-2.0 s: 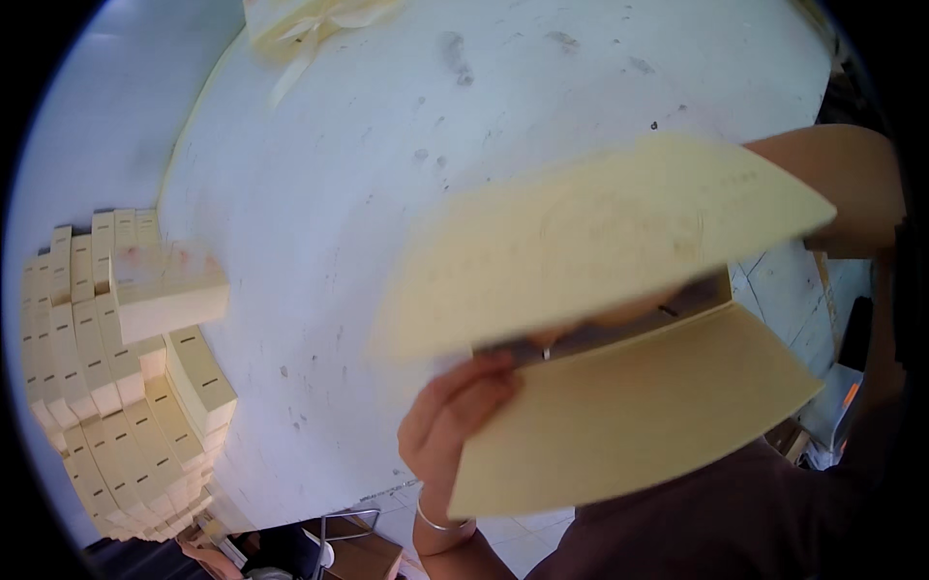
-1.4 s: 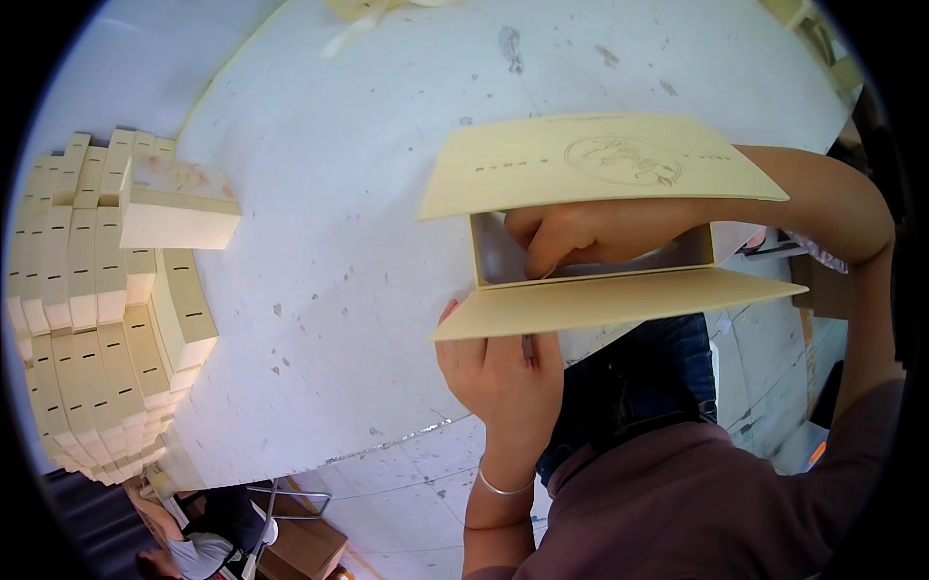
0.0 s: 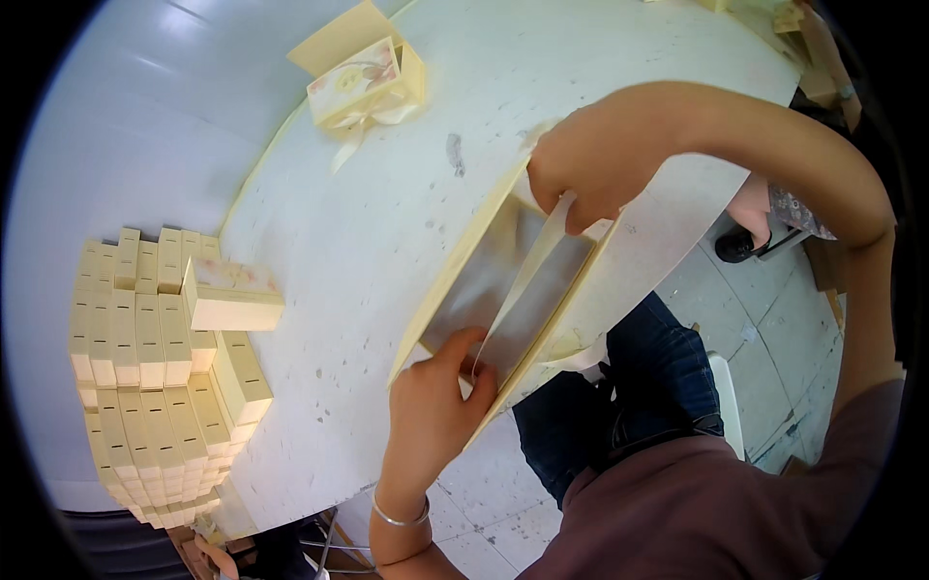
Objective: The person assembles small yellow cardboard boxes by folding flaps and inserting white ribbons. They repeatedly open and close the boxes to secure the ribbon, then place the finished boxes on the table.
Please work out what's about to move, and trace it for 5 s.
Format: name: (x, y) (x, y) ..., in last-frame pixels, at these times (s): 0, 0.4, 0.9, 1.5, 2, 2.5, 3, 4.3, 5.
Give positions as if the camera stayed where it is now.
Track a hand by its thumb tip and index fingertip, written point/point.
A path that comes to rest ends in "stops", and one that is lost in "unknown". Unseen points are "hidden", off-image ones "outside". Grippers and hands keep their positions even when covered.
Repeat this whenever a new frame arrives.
yellow gift box with floral flap: (508, 297) (472, 298) (472, 290) (463, 290) (467, 303) (460, 294) (430, 276) (411, 269) (485, 233)
white satin ribbon: (525, 275) (566, 370) (559, 367) (554, 370) (542, 370) (498, 245) (531, 366) (529, 360) (565, 347)
left hand: (497, 371)/(474, 334) (490, 292)/(456, 244) (530, 266)/(484, 185) (523, 254)/(454, 156) (486, 263)/(492, 229) (478, 279)/(490, 251) (454, 270)/(453, 261) (406, 215)/(402, 204) (498, 220)/(504, 219)
right hand: (568, 228)/(578, 211) (506, 284)/(521, 266) (487, 254)/(499, 236) (480, 224)/(496, 231) (480, 239)/(466, 260) (578, 222)/(519, 200) (477, 245)/(473, 234) (492, 250)/(485, 248) (576, 335)/(595, 227)

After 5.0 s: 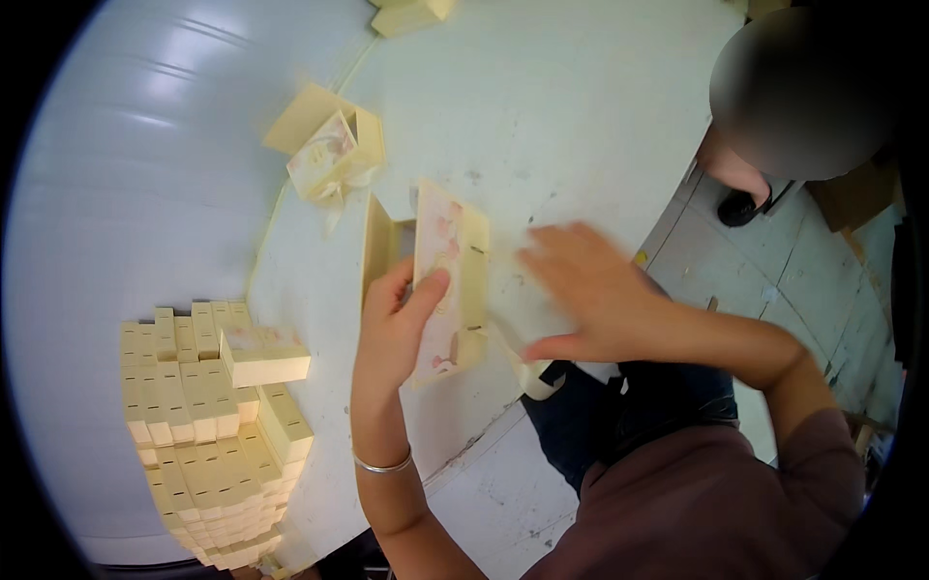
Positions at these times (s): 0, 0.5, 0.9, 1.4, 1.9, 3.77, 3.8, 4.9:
yellow gift box with floral flap: (433, 287) (510, 158) (553, 44) (553, 44) (553, 44) hidden hidden hidden
white satin ribbon: (523, 365) (625, 176) hidden hidden hidden hidden hidden hidden
stack of yellow boxes: hidden outside outside outside outside (236, 309) (228, 308) (254, 317)
yellow gift box with floral flap: hidden outside outside outside outside (167, 347) (164, 351) (527, 257)
yellow gift box with floral flap: hidden outside outside outside outside hidden hidden (184, 308)
left hand: (440, 274)/(452, 268) (527, 132)/(528, 143) outside (375, 6)/(410, 25) (366, 9)/(392, 14) (341, 370)/(351, 372) (333, 373)/(342, 375) (561, 388)/(555, 373)
right hand: (534, 353)/(531, 256) (693, 201)/(677, 187) outside outside outside (155, 384)/(134, 349) (153, 385)/(134, 352) (440, 176)/(450, 187)

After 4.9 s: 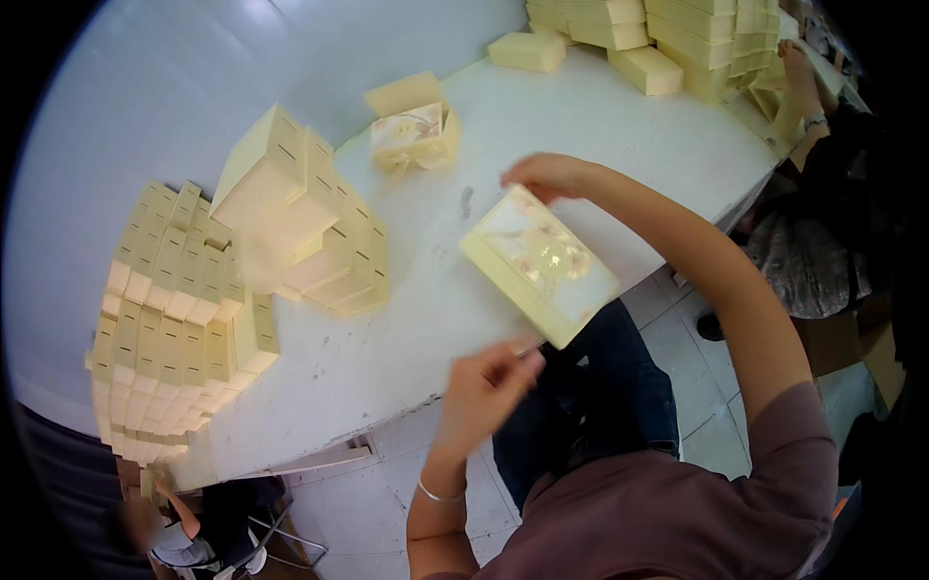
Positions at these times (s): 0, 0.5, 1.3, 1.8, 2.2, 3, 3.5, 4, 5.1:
yellow gift box with floral flap: (540, 264) (511, 262) (480, 237) (463, 276) (471, 290) (495, 257) (489, 245) (461, 217) (455, 256)
white satin ribbon: hidden hidden hidden (492, 305) (480, 313) (537, 308) (528, 300) (528, 310) (540, 347)
left hand: (531, 365)/(529, 355) (481, 283)/(471, 288) (528, 364)/(513, 297) (424, 276)/(431, 265) (440, 309)/(412, 297) (510, 349)/(515, 310) (512, 306)/(506, 296) (497, 301)/(505, 305) (475, 370)/(475, 390)
right hand: (500, 183)/(501, 196) (557, 293)/(515, 250) (524, 282)/(506, 224) (543, 301)/(535, 295) (526, 314)/(510, 310) (560, 303)/(550, 294) (524, 290)/(532, 303) (529, 275)/(497, 276) (533, 323)/(524, 327)

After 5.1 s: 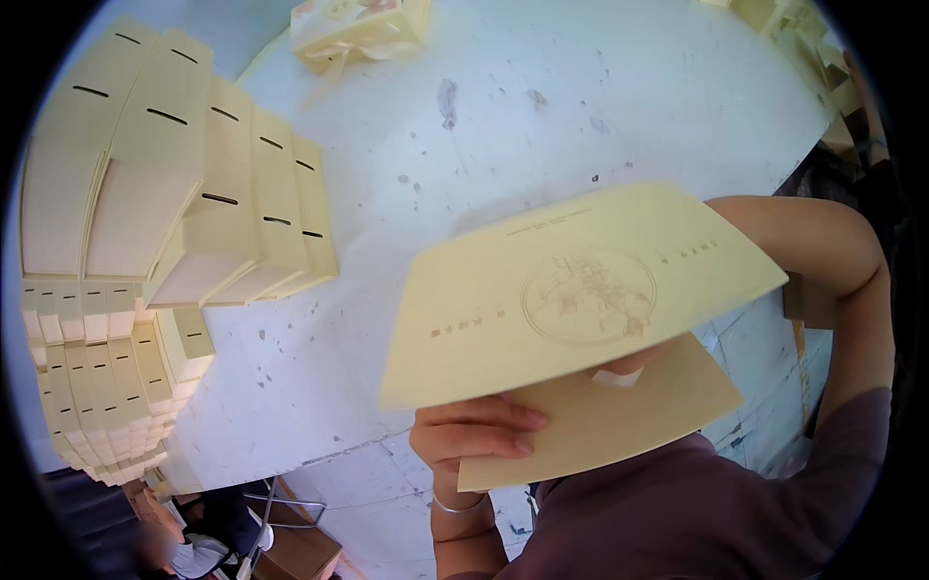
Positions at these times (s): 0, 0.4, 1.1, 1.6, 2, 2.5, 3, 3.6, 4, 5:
yellow gift box with floral flap: (569, 326) (582, 326) (582, 289) (593, 323) (630, 353) (594, 291) (585, 257) (591, 246) (618, 249) (594, 221)
white satin ribbon: (618, 377) (607, 357) (580, 313) (564, 314) (552, 314) (541, 315) (519, 304) (571, 385) (551, 277) (607, 197)
left hand: (525, 440)/(517, 450) (487, 435)/(514, 427) (516, 302)/(508, 320) (564, 431)/(546, 391) (544, 426)/(548, 395) (515, 336)/(481, 324) (530, 330)/(517, 325) (502, 463)/(496, 448) (560, 333)/(532, 275) (572, 246)/(541, 221)
right hand: (606, 334)/(588, 336) (600, 299)/(596, 302) (514, 314)/(495, 315) (569, 332)/(541, 325) (592, 350)/(570, 342) (550, 331)/(533, 324) (551, 315)/(535, 312) (568, 281)/(558, 271) (575, 282)/(554, 273) (640, 186)/(643, 173)

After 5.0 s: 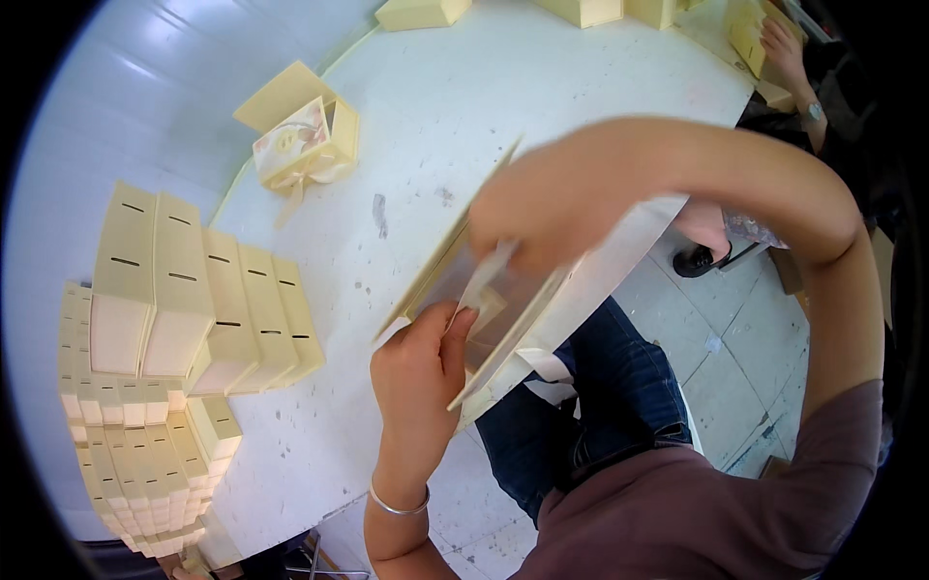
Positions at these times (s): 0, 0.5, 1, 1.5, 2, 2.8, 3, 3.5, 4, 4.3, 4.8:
yellow gift box with floral flap: (479, 297) (491, 272) (502, 270) (527, 229) (480, 256) (470, 263) (467, 265) (460, 265) (476, 262) (514, 291) (515, 312)
white satin ribbon: (486, 275) (511, 237) (530, 360) (534, 344) (508, 360) (495, 370) (491, 373) (484, 375) (500, 370) hidden hidden
left hand: (471, 319)/(444, 306) (512, 301)/(483, 214) (525, 263)/(537, 239) (528, 254)/(527, 247) (409, 257)/(432, 264) (391, 264)/(411, 280) (383, 259)/(400, 279) (373, 263)/(388, 280) (392, 271)/(416, 279) (468, 283)/(488, 284) (470, 305)/(487, 296)
right hand: (499, 263)/(514, 245) (485, 245)/(521, 252) (502, 253)/(508, 270) (598, 198)/(578, 203) (531, 200)/(518, 210) (523, 200)/(512, 212) (523, 200)/(515, 214) (524, 198)/(521, 216) (527, 212)/(513, 220) (592, 286)/(579, 279) (602, 315)/(584, 309)

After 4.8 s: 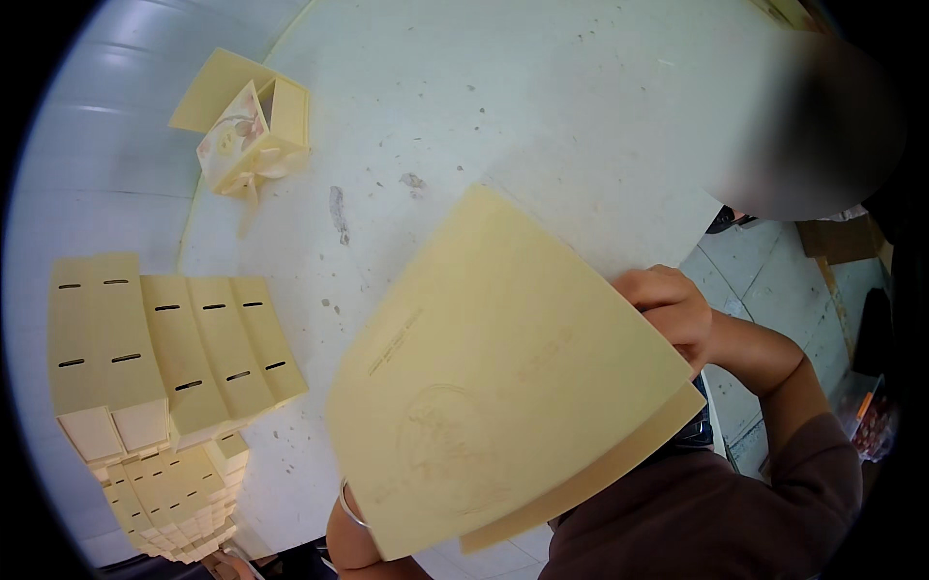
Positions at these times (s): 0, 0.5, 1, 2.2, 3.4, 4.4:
yellow gift box with floral flap: (501, 377) (500, 364) (484, 353) (371, 303) (451, 181) (451, 181)
yellow gift box with floral flap: (78, 360) (78, 360) (78, 360) (78, 360) (78, 360) (432, 366)
left hand: (440, 368)/(466, 343) (436, 359)/(461, 322) (418, 342)/(447, 299) (272, 317)/(363, 265) (144, 379)/(77, 439) (427, 461)/(383, 442)
right hand: (621, 358)/(598, 351) (612, 351)/(593, 345) (593, 328)/(574, 308) (502, 390)/(514, 329) (197, 365)/(92, 224) (528, 493)/(496, 499)

